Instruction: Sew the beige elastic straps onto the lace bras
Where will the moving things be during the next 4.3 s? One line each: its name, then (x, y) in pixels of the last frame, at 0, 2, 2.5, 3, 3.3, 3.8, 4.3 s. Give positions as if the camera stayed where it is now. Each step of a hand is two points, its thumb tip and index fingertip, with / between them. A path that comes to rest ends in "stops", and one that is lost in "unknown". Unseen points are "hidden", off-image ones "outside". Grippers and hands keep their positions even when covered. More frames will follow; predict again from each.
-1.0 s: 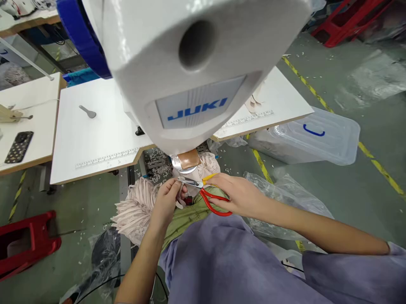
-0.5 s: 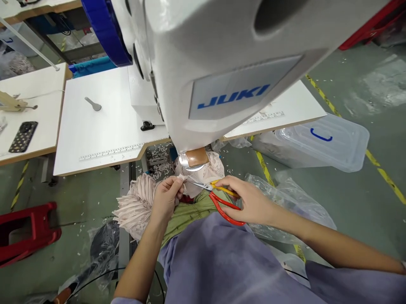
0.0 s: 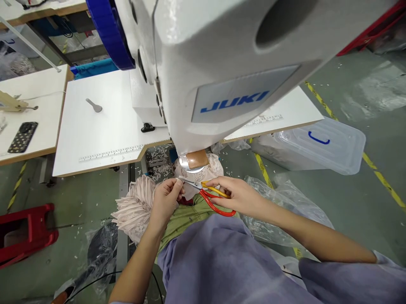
red and yellow scissors: (207, 192) (266, 87) stops
beige lace bra: (197, 179) (198, 159) (202, 160) (204, 158) (205, 155) (199, 153) (202, 151)
right hand: (251, 196)/(244, 186) (244, 139)/(238, 137) (237, 128)/(235, 132) (238, 129)/(235, 132) (236, 130)/(233, 130) (248, 126)/(244, 125) (251, 137)/(247, 137)

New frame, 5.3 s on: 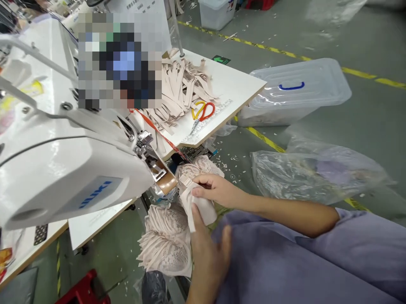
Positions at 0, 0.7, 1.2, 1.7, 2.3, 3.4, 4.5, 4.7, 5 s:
beige lace bra: (197, 199) (219, 194) (204, 200) (204, 216) (204, 216) hidden hidden hidden hidden
beige lace bra: (170, 252) (170, 252) (170, 252) (152, 303) hidden (174, 203) (156, 210) (172, 210) (173, 205)
right hand: (229, 190)/(232, 192) (295, 134)/(279, 141) (239, 171)/(236, 159) (230, 198)/(228, 183) (262, 262)/(276, 239) (211, 166)/(216, 168) unknown

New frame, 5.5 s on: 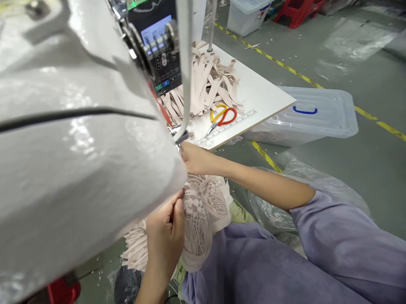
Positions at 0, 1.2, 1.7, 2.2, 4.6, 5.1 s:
beige lace bra: (202, 214) (197, 208) (196, 210) (196, 206) (191, 240) (218, 238)
beige elastic strap: hidden (178, 181) hidden hidden (229, 248) (254, 184)
left hand: (219, 201)/(221, 189) (211, 207)/(211, 194) (209, 202)/(210, 189) (208, 199)/(211, 188) (229, 223)/(232, 240) (242, 242)/(242, 250)
right hand: (211, 165)/(210, 165) (210, 163)/(212, 163) (210, 163)/(209, 162) (211, 161)/(210, 160) (277, 288)/(270, 282) (316, 125)/(330, 135)

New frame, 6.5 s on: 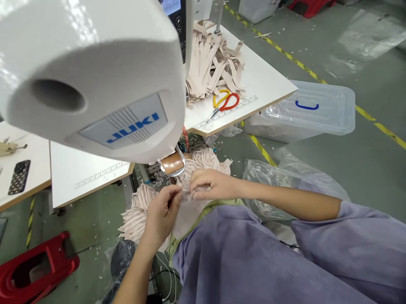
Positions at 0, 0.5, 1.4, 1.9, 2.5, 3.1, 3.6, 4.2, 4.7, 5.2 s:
beige lace bra: (192, 205) (204, 174) (195, 201) (194, 197) (193, 199) (192, 180) (186, 180) (194, 174) (197, 171) (194, 171)
beige elastic strap: (187, 194) (183, 192) (181, 191) (185, 184) (187, 183) (176, 160) hidden hidden hidden hidden
left hand: (216, 193)/(219, 188) (219, 201)/(223, 200) (216, 188)/(220, 187) (218, 193)/(222, 190) (219, 186)/(221, 191) (199, 178)/(211, 165) (196, 177)/(209, 166) (207, 174)/(212, 165) (207, 172)/(210, 161) (205, 173)/(207, 161)
right hand: (231, 195)/(230, 194) (230, 206)/(232, 209) (225, 193)/(219, 195) (228, 183)/(227, 188) (228, 187)/(224, 189) (216, 160)/(226, 164) (218, 163)/(211, 163) (223, 152)/(211, 149) (218, 149)/(205, 145) (219, 150)/(204, 143)

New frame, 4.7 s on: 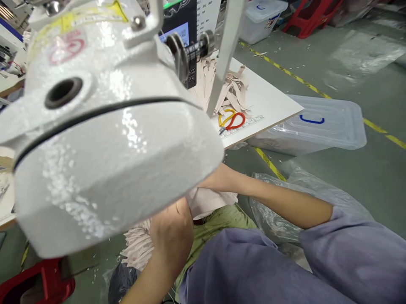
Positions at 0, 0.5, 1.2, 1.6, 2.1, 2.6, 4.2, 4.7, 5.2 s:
red and yellow scissors: (230, 122) (230, 122) (230, 122) (230, 122) (230, 122) (230, 122) (230, 122) (215, 94) (227, 143)
beige lace bra: (207, 200) (203, 200) (198, 208) (184, 279) (194, 231) (198, 230) hidden hidden hidden
beige elastic strap: hidden hidden (200, 174) (151, 234) (177, 218) (172, 218) hidden hidden hidden
left hand: (217, 200)/(220, 188) (215, 201)/(217, 188) (220, 207)/(220, 204) (188, 243)/(197, 241) (214, 217)/(216, 220) (215, 217)/(220, 214) unknown
right hand: (229, 176)/(215, 172) (230, 177)/(214, 169) (239, 191)/(244, 194) (207, 265)/(201, 243) (218, 221)/(217, 219) (220, 214)/(214, 207) unknown

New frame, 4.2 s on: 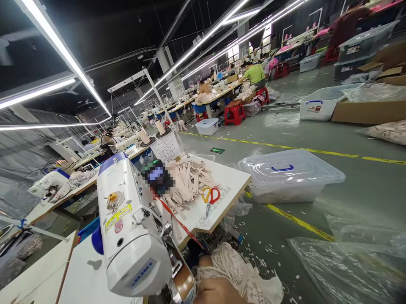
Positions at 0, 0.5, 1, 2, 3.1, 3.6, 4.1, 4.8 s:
red and yellow scissors: (210, 198) (206, 198) (220, 231) outside (215, 226) (213, 222) stops
beige lace bra: hidden hidden hidden outside outside outside (213, 302) (210, 301)

